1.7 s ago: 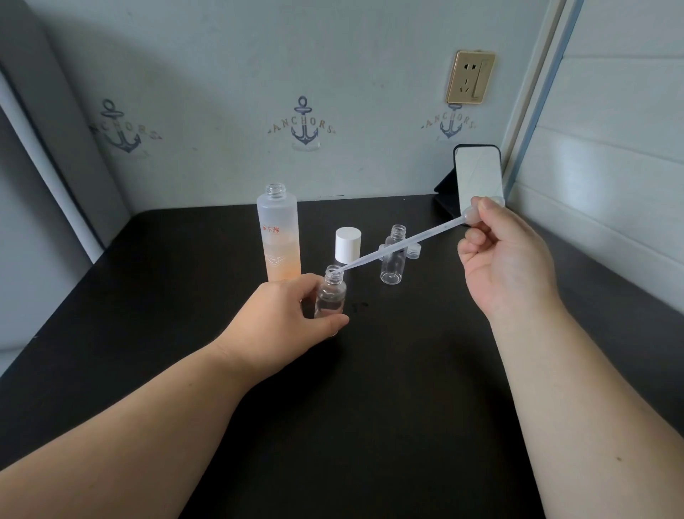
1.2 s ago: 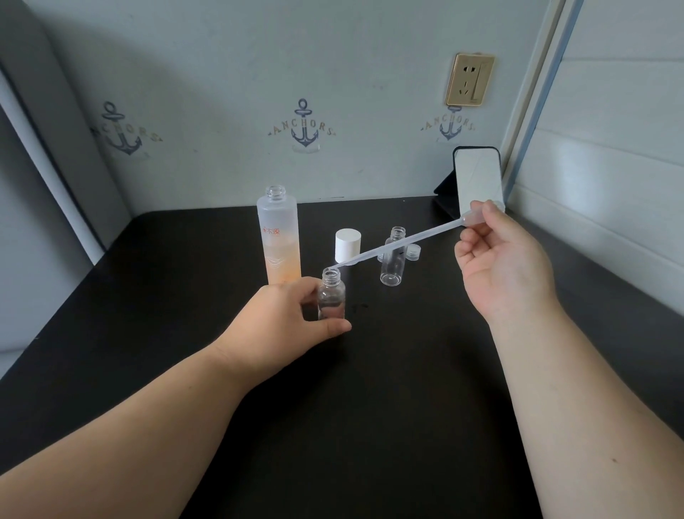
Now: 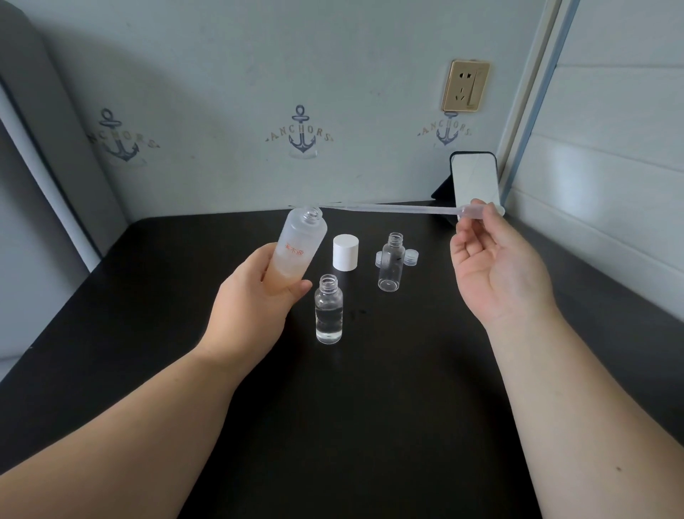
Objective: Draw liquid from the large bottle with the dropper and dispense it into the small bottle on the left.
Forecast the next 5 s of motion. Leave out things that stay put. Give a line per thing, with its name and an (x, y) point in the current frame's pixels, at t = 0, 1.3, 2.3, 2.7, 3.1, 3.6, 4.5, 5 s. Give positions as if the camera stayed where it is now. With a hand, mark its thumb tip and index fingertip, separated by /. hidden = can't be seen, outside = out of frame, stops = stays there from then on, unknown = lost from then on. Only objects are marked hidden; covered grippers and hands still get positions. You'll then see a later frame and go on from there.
translucent plastic dropper: (415, 210) (394, 234) (392, 240) (422, 224) (425, 228) (420, 241) stops
large frosted white and orange bottle: (292, 258) (306, 269) (307, 270) (296, 263) (280, 254) stops
left hand: (303, 280)/(293, 258) (303, 290)/(302, 255) (301, 291)/(296, 253) (295, 284)/(291, 252) (297, 273)/(280, 257) (303, 272)/(273, 250) (342, 325)/(334, 310) (344, 326)/(333, 316)
right hand: (480, 209)/(467, 206) (445, 221)/(441, 217) (447, 218)/(435, 220) (487, 209)/(471, 213) (488, 209)/(475, 214) (479, 211)/(465, 213) (477, 208)/(469, 215) (472, 209)/(467, 210)

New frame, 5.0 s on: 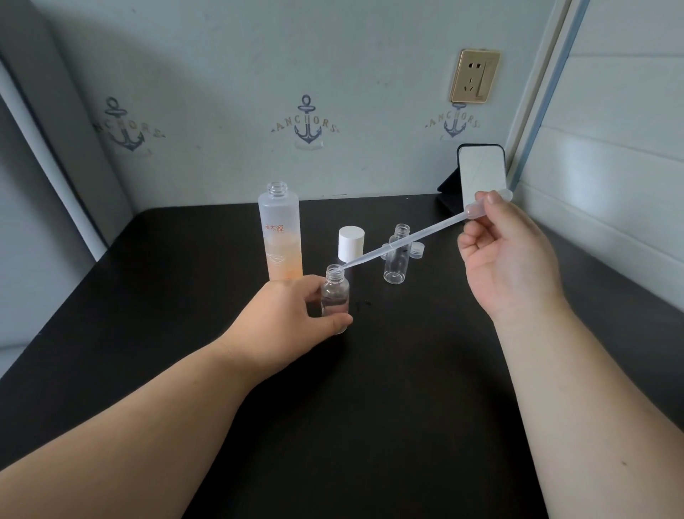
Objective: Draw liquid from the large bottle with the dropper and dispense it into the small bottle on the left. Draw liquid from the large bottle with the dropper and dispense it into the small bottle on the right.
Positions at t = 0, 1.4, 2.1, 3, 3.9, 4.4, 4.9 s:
translucent plastic dropper: (427, 231) (424, 232) (422, 213) (424, 214) (437, 213) (417, 218) (401, 228)
small clear bottle: (336, 300) (338, 297) (349, 273) (355, 255) stops
small clear bottle: (398, 256) (398, 256) (398, 256) (398, 256) (395, 251) (356, 274) (341, 294)
left hand: (349, 316)/(339, 306) (352, 314)/(340, 304) (363, 279)/(342, 274) (366, 269)/(340, 282) (404, 258)/(388, 261) (367, 279)/(349, 277) (353, 304)/(336, 299)
right hand: (481, 201)/(476, 201) (485, 210)/(479, 209) (482, 223)/(474, 224) (479, 229)/(471, 229) (486, 229)/(483, 227) (477, 225)/(470, 227) (457, 227)/(450, 227)

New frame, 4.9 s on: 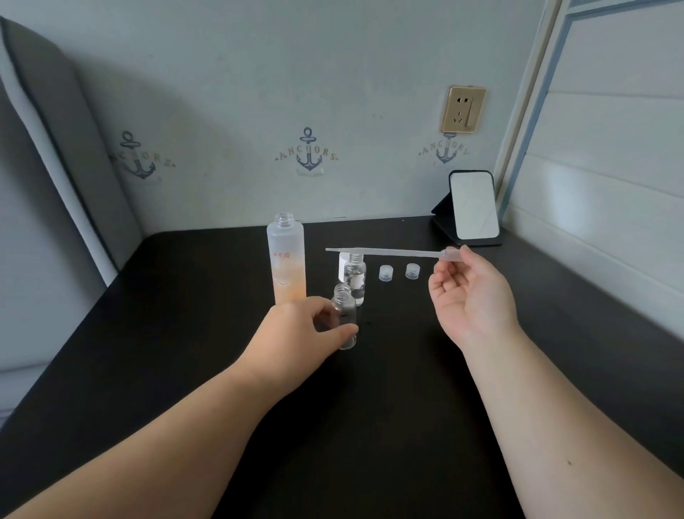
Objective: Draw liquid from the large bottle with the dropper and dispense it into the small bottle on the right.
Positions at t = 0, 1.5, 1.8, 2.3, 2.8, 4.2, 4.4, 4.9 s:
translucent plastic dropper: (398, 253) (407, 242) (418, 245) (382, 260) (349, 276) (421, 251) (424, 264) (427, 268)
large frosted white and orange bottle: (287, 270) (299, 272) (299, 274) (313, 280) (317, 284) (286, 267) stops
left hand: (355, 325)/(339, 320) (311, 287)/(306, 263) (302, 292)/(300, 262) (304, 300)/(302, 261) (310, 303)/(308, 263) (303, 280)/(285, 258) (304, 278)/(275, 256) (274, 287)/(269, 258)
right hand: (450, 252)/(443, 252) (472, 243)/(456, 245) (481, 243)/(470, 244) (430, 250)/(424, 249) (388, 266)/(384, 261) (480, 245)/(472, 248) stops

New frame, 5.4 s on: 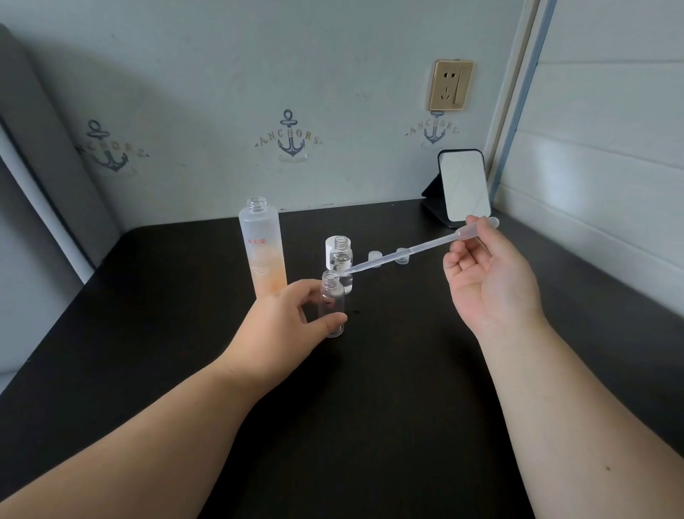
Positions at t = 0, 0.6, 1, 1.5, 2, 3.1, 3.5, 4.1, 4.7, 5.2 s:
translucent plastic dropper: (418, 248) (414, 254) (411, 257) (412, 255) (412, 245) (404, 223) (406, 227) (375, 248) (331, 270) (359, 256)
large frosted white and orange bottle: (265, 258) (265, 258) (265, 258) (265, 258) (265, 258) (279, 260) (285, 263) (297, 271) stops
small clear bottle: (331, 304) (316, 304) (316, 306) (316, 305) (326, 307) stops
left hand: (346, 315)/(336, 293) (327, 315)/(331, 289) (329, 318)/(333, 289) (328, 317)/(330, 295) (337, 319)/(326, 289) (292, 280)/(279, 251) (288, 285)/(285, 254) (287, 295)/(285, 251) stops
right hand: (471, 223)/(462, 222) (464, 224)/(462, 228) (458, 227)/(461, 227) (460, 229)/(461, 229) (469, 225)/(459, 228) (466, 222)/(458, 226) (470, 223)/(458, 223) (425, 238)/(421, 231) (374, 258)/(369, 253) (411, 239)/(401, 236)

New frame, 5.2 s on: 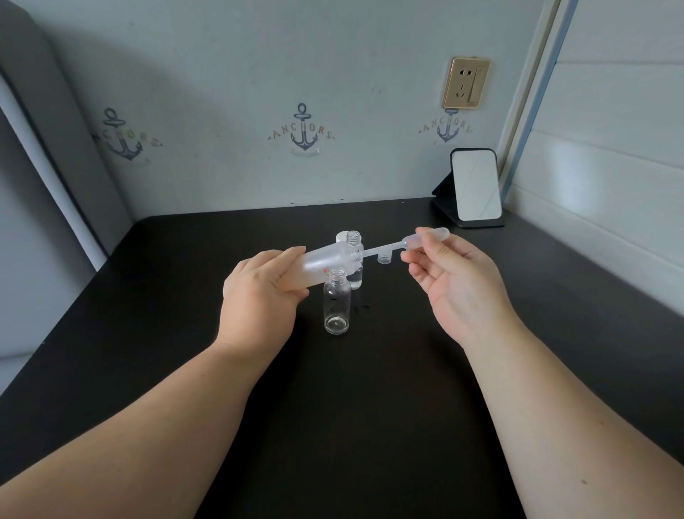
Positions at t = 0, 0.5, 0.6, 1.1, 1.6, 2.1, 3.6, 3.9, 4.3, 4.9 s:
translucent plastic dropper: (372, 251) (403, 238) (408, 233) (424, 232) (426, 246) (428, 246) (424, 255) (426, 254) (429, 252) (424, 246)
large frosted white and orange bottle: (311, 268) (304, 264) (301, 262) (286, 249) (278, 250) stops
left hand: (299, 289)/(299, 246) (295, 286)/(291, 242) (293, 284)/(285, 240) (299, 269)/(287, 244) (302, 267)/(270, 240) (293, 281)/(303, 260) (342, 315)/(346, 289) (341, 314)/(345, 290) (349, 319)/(340, 296) (274, 253)/(258, 242)
right hand: (425, 235)/(414, 233) (464, 227)/(455, 228) (469, 227)/(460, 225) (484, 225)/(476, 228) (480, 229)/(471, 226) (483, 224)/(476, 223) (471, 230)/(473, 227) (474, 230)/(477, 229) (486, 227)/(481, 226) (482, 228)/(476, 229)

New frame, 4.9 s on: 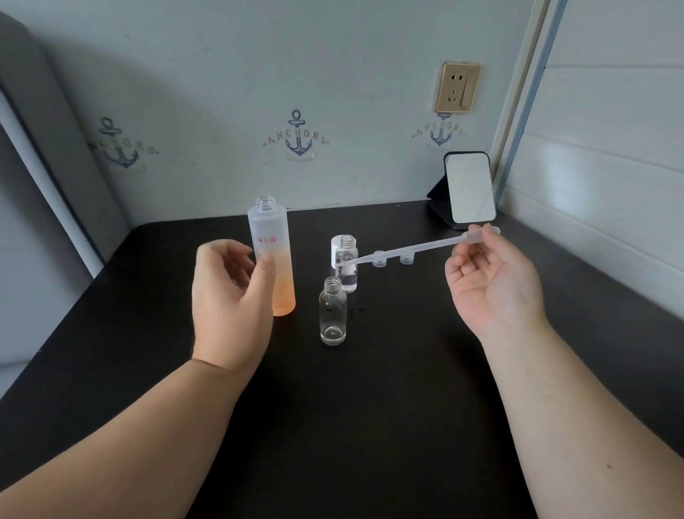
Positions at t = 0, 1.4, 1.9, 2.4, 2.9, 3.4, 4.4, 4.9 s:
translucent plastic dropper: (417, 248) (410, 241) (362, 266) (368, 262) (399, 244) (422, 228) (420, 252) (422, 252)
large frosted white and orange bottle: (273, 256) (306, 270) (323, 277) (320, 276) (312, 273) (298, 260) (282, 259) (282, 257)
left hand: (268, 257)/(252, 247) (296, 293)/(294, 252) (312, 295)/(309, 256) (310, 295)/(305, 254) (304, 293)/(297, 250) (298, 283)/(289, 252) (285, 272)/(265, 244) (308, 292)/(316, 282)
right hand: (473, 230)/(467, 232) (464, 231)/(461, 231) (402, 255)/(399, 248) (418, 248)/(407, 244) (453, 229)/(445, 230) (479, 226)/(476, 230) (473, 229)/(465, 230) (472, 227)/(466, 225)

